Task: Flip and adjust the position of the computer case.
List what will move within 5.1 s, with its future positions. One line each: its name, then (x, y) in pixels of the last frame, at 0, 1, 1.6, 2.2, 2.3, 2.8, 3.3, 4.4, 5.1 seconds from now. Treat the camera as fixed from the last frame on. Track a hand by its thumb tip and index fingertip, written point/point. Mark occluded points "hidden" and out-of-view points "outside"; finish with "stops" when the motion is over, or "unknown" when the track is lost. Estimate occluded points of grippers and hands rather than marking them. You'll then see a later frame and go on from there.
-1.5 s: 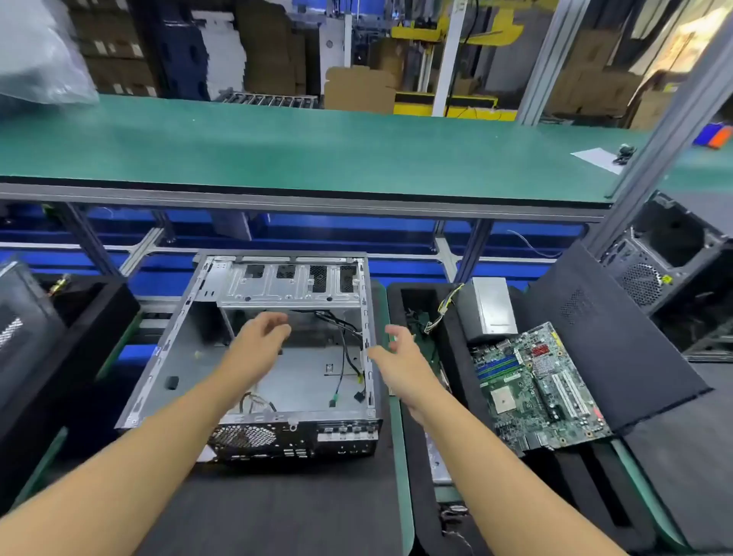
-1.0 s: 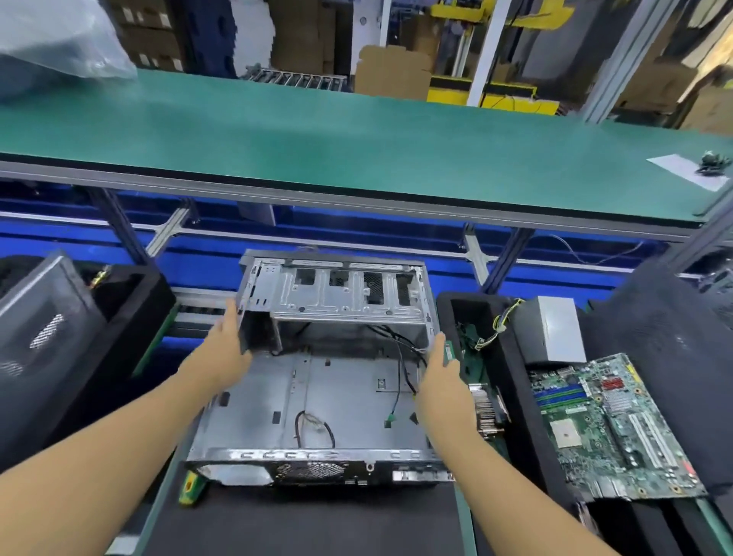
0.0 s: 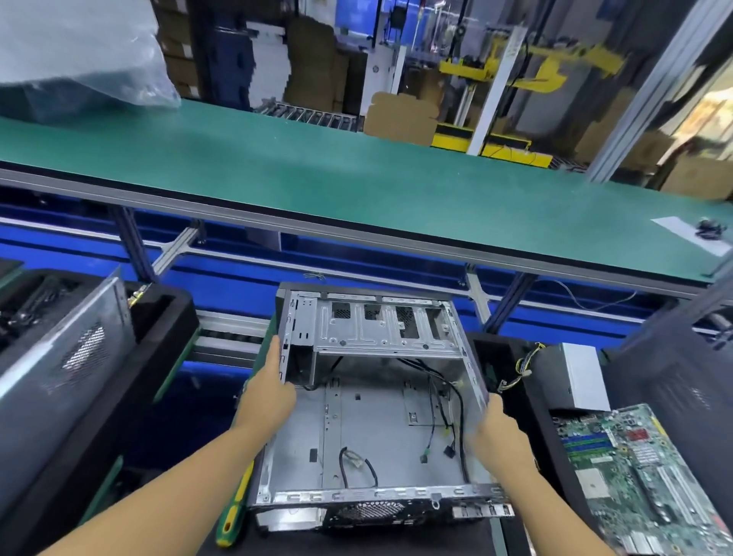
open metal computer case: (376, 407) (382, 401) (352, 396) (345, 383) (347, 384) (363, 385) (353, 382) (387, 382) (369, 387)
green and yellow screwdriver: (236, 510) (237, 494) (208, 433) (251, 429) (252, 425) hidden hidden (252, 403) (235, 411)
left hand: (280, 389)/(272, 333) (253, 459)/(247, 451) (223, 356)/(219, 384) (255, 369)/(228, 371) (255, 367)/(231, 367) (286, 346)/(255, 333) (250, 380)/(242, 365) (332, 389)/(314, 398) (269, 354)/(239, 372)
right hand: (485, 425)/(490, 402) (495, 456)/(499, 446) (426, 459)/(445, 438) (378, 445)/(408, 450) (378, 480)/(409, 455) (284, 481)/(339, 468) (444, 376)/(457, 344) (442, 399)/(435, 367) (405, 398)/(420, 365)

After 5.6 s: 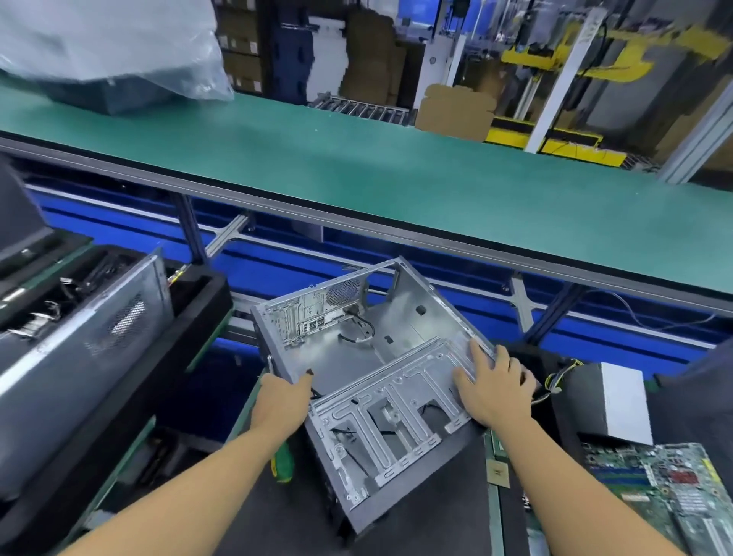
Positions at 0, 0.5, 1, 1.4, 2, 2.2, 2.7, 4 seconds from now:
open metal computer case: (372, 384) (370, 373) (371, 376) (392, 334) (403, 345) (400, 351) (398, 357) (412, 268)
green and yellow screwdriver: (281, 453) hidden hidden hidden hidden hidden (218, 491) (218, 491)
left hand: (308, 376)/(277, 383) (298, 327)/(276, 329) (291, 341)/(284, 344) (295, 309)/(293, 308) (286, 361)/(287, 348) (284, 373)/(283, 367) (290, 390)/(264, 413) (331, 294)/(321, 313)
right hand: (461, 368)/(475, 341) (447, 412)/(485, 395) (470, 370)/(476, 388) (494, 359)/(484, 376) (488, 434)/(501, 413) (486, 446)/(491, 433) (479, 454)/(479, 461) (470, 344)/(471, 348)

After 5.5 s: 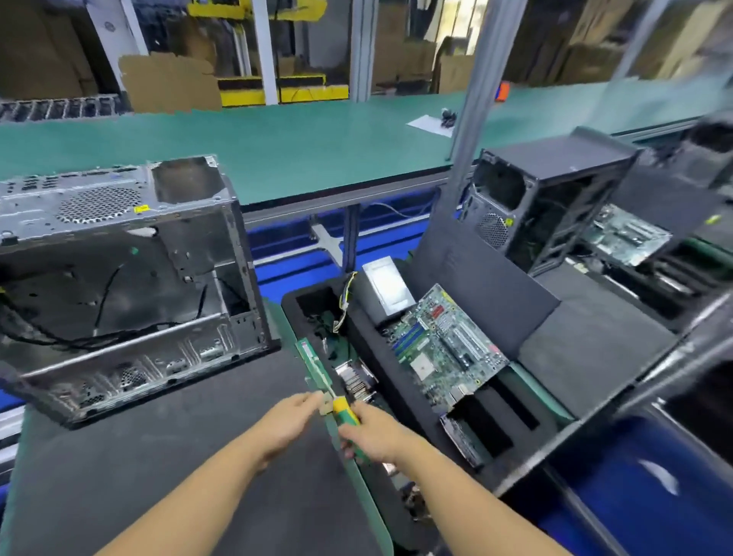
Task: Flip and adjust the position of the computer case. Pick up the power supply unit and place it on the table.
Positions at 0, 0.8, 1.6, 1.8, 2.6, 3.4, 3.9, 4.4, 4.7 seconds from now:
green and yellow screwdriver: (345, 415) (357, 472) (357, 451) stops
gray power supply unit: (384, 290) (384, 290) (383, 287) (380, 283) (369, 275) (289, 316) (168, 468) outside (138, 546)
left hand: (324, 391)/(328, 401) (320, 442)/(321, 419) (346, 322)/(339, 318) (354, 308)/(337, 304) (319, 289)/(308, 289) (198, 344)/(226, 369) (79, 472)/(110, 485) (92, 536)/(20, 529) (92, 513)/(97, 534)
right hand: (343, 430)/(341, 427) (347, 478)/(371, 447) (371, 316)/(401, 294) (370, 298)/(404, 270) (365, 283)/(383, 246) (279, 297)/(298, 291) (173, 477)/(178, 468) outside/(149, 488) (114, 542)/(151, 508)

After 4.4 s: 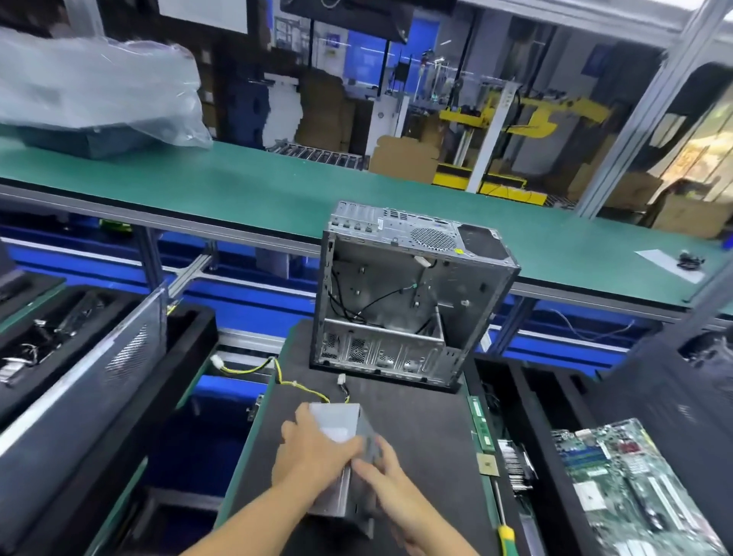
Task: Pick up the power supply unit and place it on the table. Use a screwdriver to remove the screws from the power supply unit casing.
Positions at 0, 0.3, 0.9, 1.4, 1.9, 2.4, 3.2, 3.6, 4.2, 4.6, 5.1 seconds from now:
green and yellow screwdriver: (505, 533) (505, 533) (505, 533) (505, 533) (505, 533) (505, 533) (505, 533) (505, 534) (498, 531) (500, 486) (458, 417)
gray power supply unit: (340, 468) (361, 472) (351, 476) (348, 471) (352, 486) (365, 487) (370, 489) stops
left hand: (363, 442)/(316, 411) (358, 428)/(359, 444) (346, 417)/(334, 434) (316, 442)/(323, 447) (316, 454)/(320, 460) (326, 429)/(327, 441) (338, 435)/(336, 442) (328, 410)/(341, 401) (332, 422)/(346, 423) (379, 444)/(388, 436) (406, 442)/(410, 437)
right hand: (350, 469)/(374, 437) (365, 456)/(372, 452) (339, 449)/(381, 430) (379, 471)/(374, 456) (383, 491)/(378, 467) (398, 469)/(392, 461) (405, 471)/(410, 473) (489, 552)/(517, 536) (486, 552)/(515, 548) (489, 480)/(497, 475) (472, 393)/(477, 382)

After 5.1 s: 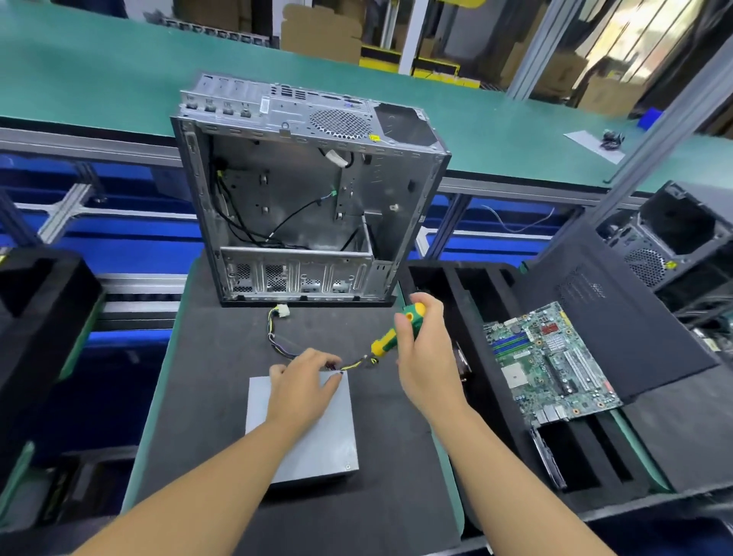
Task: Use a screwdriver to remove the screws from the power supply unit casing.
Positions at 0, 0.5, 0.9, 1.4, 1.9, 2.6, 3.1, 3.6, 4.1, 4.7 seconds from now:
green and yellow screwdriver: (389, 337) (385, 324) (383, 328) (375, 333) (369, 335) (370, 333) (370, 333) (363, 330) (366, 333) (365, 341)
left hand: (337, 370)/(341, 365) (340, 370)/(341, 370) (335, 375)/(339, 377) (328, 381)/(330, 378) (347, 378)/(331, 377) (351, 380)/(335, 375) (350, 379)/(335, 376) (346, 377)/(336, 374) (339, 374)/(335, 374) (341, 374)/(337, 372)
right hand: (401, 313)/(405, 300) (372, 310)/(374, 297) (344, 320)/(367, 315) (343, 317)/(352, 316) (331, 311)/(355, 309) (329, 314)/(358, 306) (331, 312)/(352, 306) (336, 331)/(341, 312) (338, 327)/(343, 310) (336, 321)/(338, 310)

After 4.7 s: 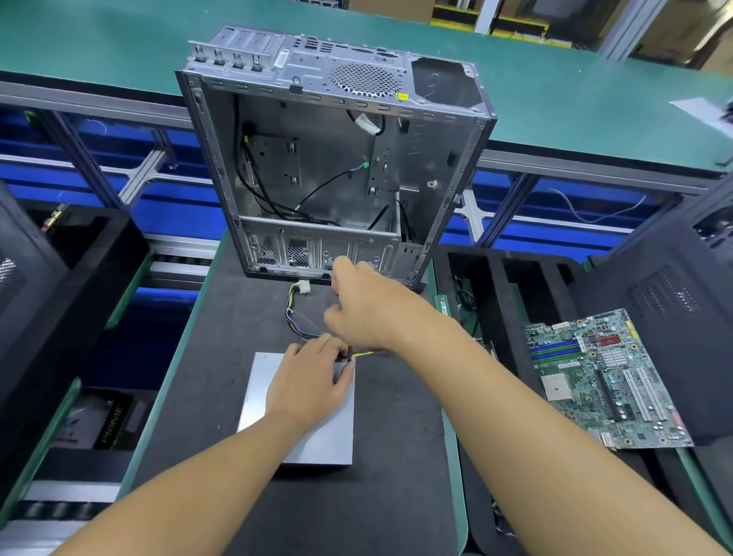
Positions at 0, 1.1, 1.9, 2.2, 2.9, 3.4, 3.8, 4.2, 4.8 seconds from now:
left hand: (348, 360)/(345, 358) (345, 361)/(346, 362) (343, 361)/(346, 363) (343, 359)/(344, 363) (346, 359)/(346, 362) (343, 368)/(346, 360) (346, 364)/(345, 361) (358, 366)/(349, 359) (359, 369)/(343, 362)
right hand: (336, 305)/(340, 294) (327, 286)/(351, 284) (334, 310)/(345, 296) (340, 308)/(345, 294) (332, 285)/(358, 283) (335, 280)/(354, 282) (334, 290)/(359, 285) (336, 293)/(361, 284) (341, 291)/(351, 287)

